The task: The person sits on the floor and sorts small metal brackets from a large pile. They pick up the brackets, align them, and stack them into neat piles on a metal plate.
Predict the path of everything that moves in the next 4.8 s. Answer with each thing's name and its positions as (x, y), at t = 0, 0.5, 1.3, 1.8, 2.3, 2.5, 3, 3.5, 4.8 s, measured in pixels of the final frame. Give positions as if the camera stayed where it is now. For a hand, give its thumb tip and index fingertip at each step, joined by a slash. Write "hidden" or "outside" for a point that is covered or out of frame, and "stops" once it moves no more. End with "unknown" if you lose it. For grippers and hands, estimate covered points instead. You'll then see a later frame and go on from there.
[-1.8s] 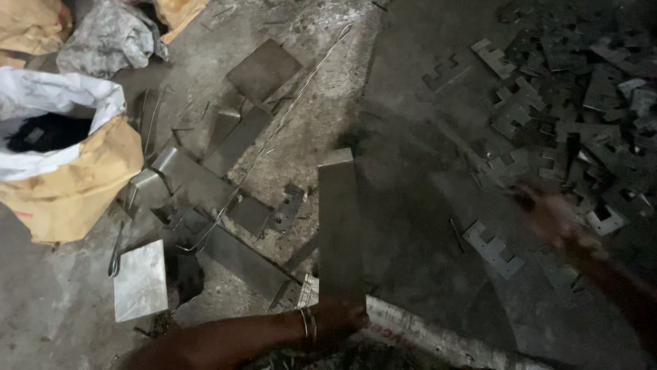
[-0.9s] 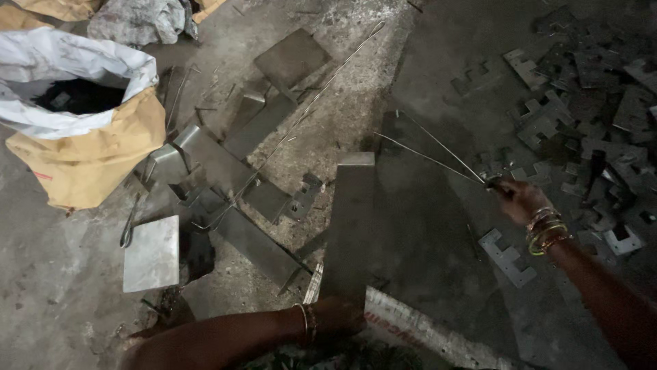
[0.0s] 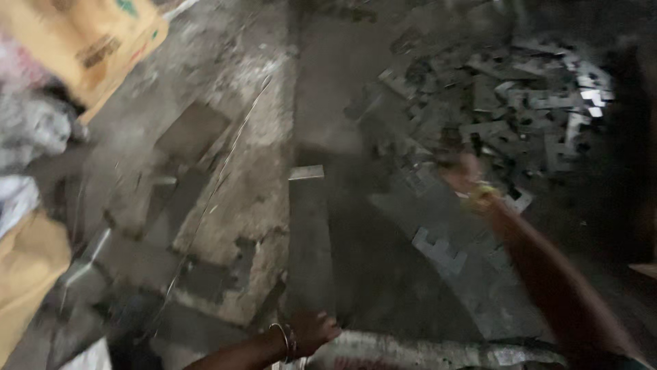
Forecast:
V-shaped wire hook tool: (423, 150) (499, 221) (548, 138) (509, 229) (630, 170) (623, 156) (512, 213) (610, 238) (533, 252)
long metal plate with bent end: (310, 247) (325, 179) (332, 185) stops
left hand: (327, 339)/(329, 336) (330, 257)/(349, 248) (325, 263)/(339, 258) (330, 259)/(348, 255) (328, 268)/(327, 265) (338, 254)/(337, 252) (336, 254)/(343, 252) (318, 281)/(329, 260) (325, 280)/(334, 258)
right hand: (431, 162)/(428, 151) (522, 248)/(521, 241) (519, 176)/(522, 170) (495, 287)/(509, 271) (603, 188)/(623, 184) (599, 168)/(608, 168) (515, 246)/(508, 248) (578, 261)/(594, 254) (498, 288)/(502, 288)

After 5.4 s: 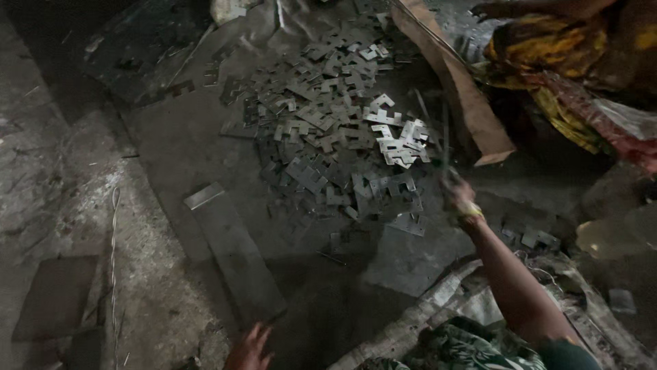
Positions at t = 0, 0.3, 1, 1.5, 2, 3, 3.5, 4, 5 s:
V-shaped wire hook tool: (441, 154) (415, 193) (466, 206) (479, 234) (538, 294) (453, 249) (453, 249) (453, 249) (461, 215)
left hand: (275, 354)/(273, 325) (277, 345)/(276, 318) (285, 341)/(284, 312) (294, 333)/(297, 305) (294, 329)/(295, 302) (402, 306)/(412, 283) outside (416, 264)/(416, 242) (375, 276)/(369, 259)
right hand: (439, 177)/(443, 167) (415, 234)/(426, 214) (455, 242)/(459, 229) (510, 309)/(513, 287) (597, 368)/(591, 346) (480, 352)/(470, 331) outside outside (474, 229)/(479, 211)

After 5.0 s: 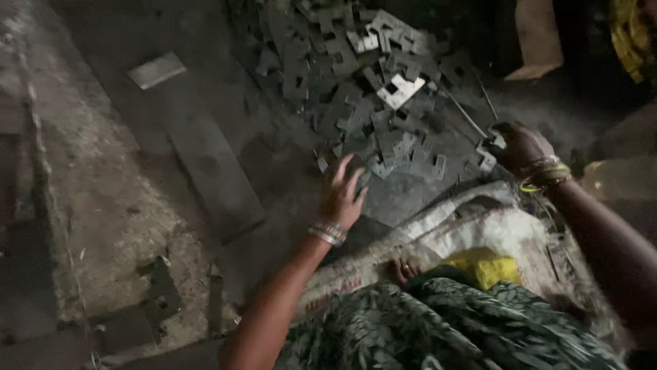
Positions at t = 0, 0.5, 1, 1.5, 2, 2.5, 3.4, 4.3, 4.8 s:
V-shaped wire hook tool: (488, 128) (511, 82) (395, 122) (471, 122) (445, 122) (456, 100) (496, 78) stops
stack of notched metal brackets: hidden hidden hidden hidden hidden hidden (335, 147) (319, 164) (318, 158)
notched metal bracket: (489, 152) (489, 152) (489, 152) (489, 152) (489, 152) (489, 152) (461, 174) hidden hidden
left hand: (366, 188)/(362, 169) (324, 201)/(315, 189) (319, 201)/(308, 192) (310, 189)/(300, 180) (314, 193)/(307, 184) (326, 193)/(320, 187) (339, 157)/(319, 117) (329, 174)/(319, 158) (312, 163)/(314, 159)
right hand: (483, 148)/(493, 129) (503, 113)/(502, 107) (399, 117)/(376, 130) (452, 133)/(445, 144) (432, 117)/(419, 122) (442, 107)/(443, 110) (476, 141)/(508, 135) (364, 102)/(342, 75) (341, 165)/(333, 149)

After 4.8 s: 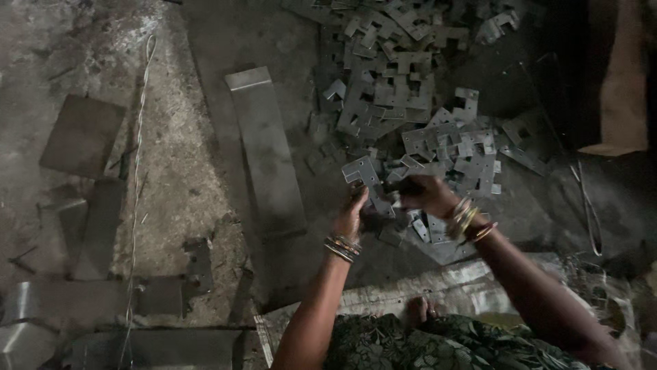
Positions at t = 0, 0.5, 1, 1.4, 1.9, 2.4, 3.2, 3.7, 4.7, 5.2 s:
stack of notched metal brackets: (368, 185) (359, 190) (356, 197) (366, 201) (353, 210) (359, 222) (343, 219) (357, 212) (370, 221) (376, 224)
left hand: (362, 189)/(364, 185) (352, 189)/(356, 202) (334, 189)/(359, 191) (349, 190)/(363, 194) (330, 196)/(355, 189) (353, 207)/(355, 195) (325, 210)/(326, 200) (338, 207)/(347, 199) (355, 221)/(363, 194) (355, 213)/(360, 192)
right hand: (390, 198)/(387, 181) (411, 198)/(414, 193) (429, 140)/(409, 120) (403, 184)/(391, 153) (403, 163)/(395, 135) (392, 213)/(382, 215) (382, 206)/(366, 196) (413, 184)/(398, 159) (424, 227)/(418, 190) (429, 204)/(422, 188)

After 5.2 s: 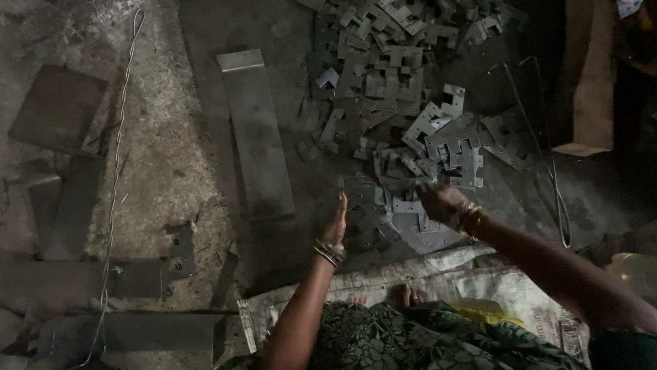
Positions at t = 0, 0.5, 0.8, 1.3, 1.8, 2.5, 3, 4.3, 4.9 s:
left hand: (341, 203)/(347, 182) (341, 196)/(347, 194) (344, 201)/(350, 202) (355, 205)/(355, 209) (358, 204)/(360, 203) (350, 200)/(360, 205) (362, 204)/(364, 205) (362, 200)/(371, 204) (363, 217)/(382, 203)
right hand: (413, 194)/(407, 179) (421, 190)/(424, 180) (395, 216)/(402, 188) (396, 203)/(396, 185) (405, 200)/(398, 174) (411, 174)/(413, 158) (432, 162)/(442, 156) (450, 155)/(448, 147) (458, 167)/(478, 142)

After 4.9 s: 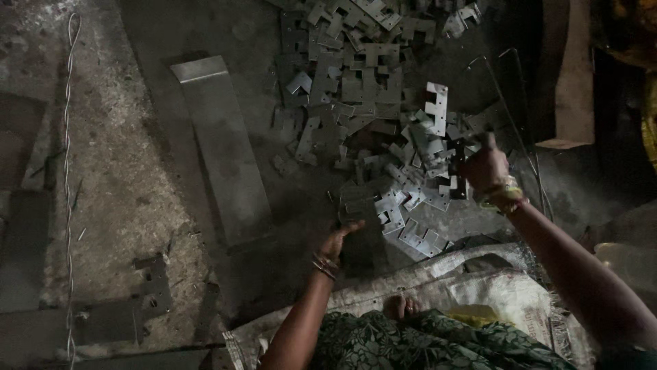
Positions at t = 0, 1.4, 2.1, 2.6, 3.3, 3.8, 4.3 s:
left hand: (349, 227)/(367, 208) (335, 207)/(343, 203) (351, 211)/(361, 208) (335, 208)/(348, 198) (334, 209)/(338, 202) (339, 213)/(345, 211) (346, 218)/(359, 218)
right hand: (443, 167)/(461, 141) (430, 178)/(419, 147) (448, 180)/(454, 172) (439, 151)/(468, 134) (410, 209)/(418, 189) (435, 186)/(440, 178) (414, 184)/(395, 175)

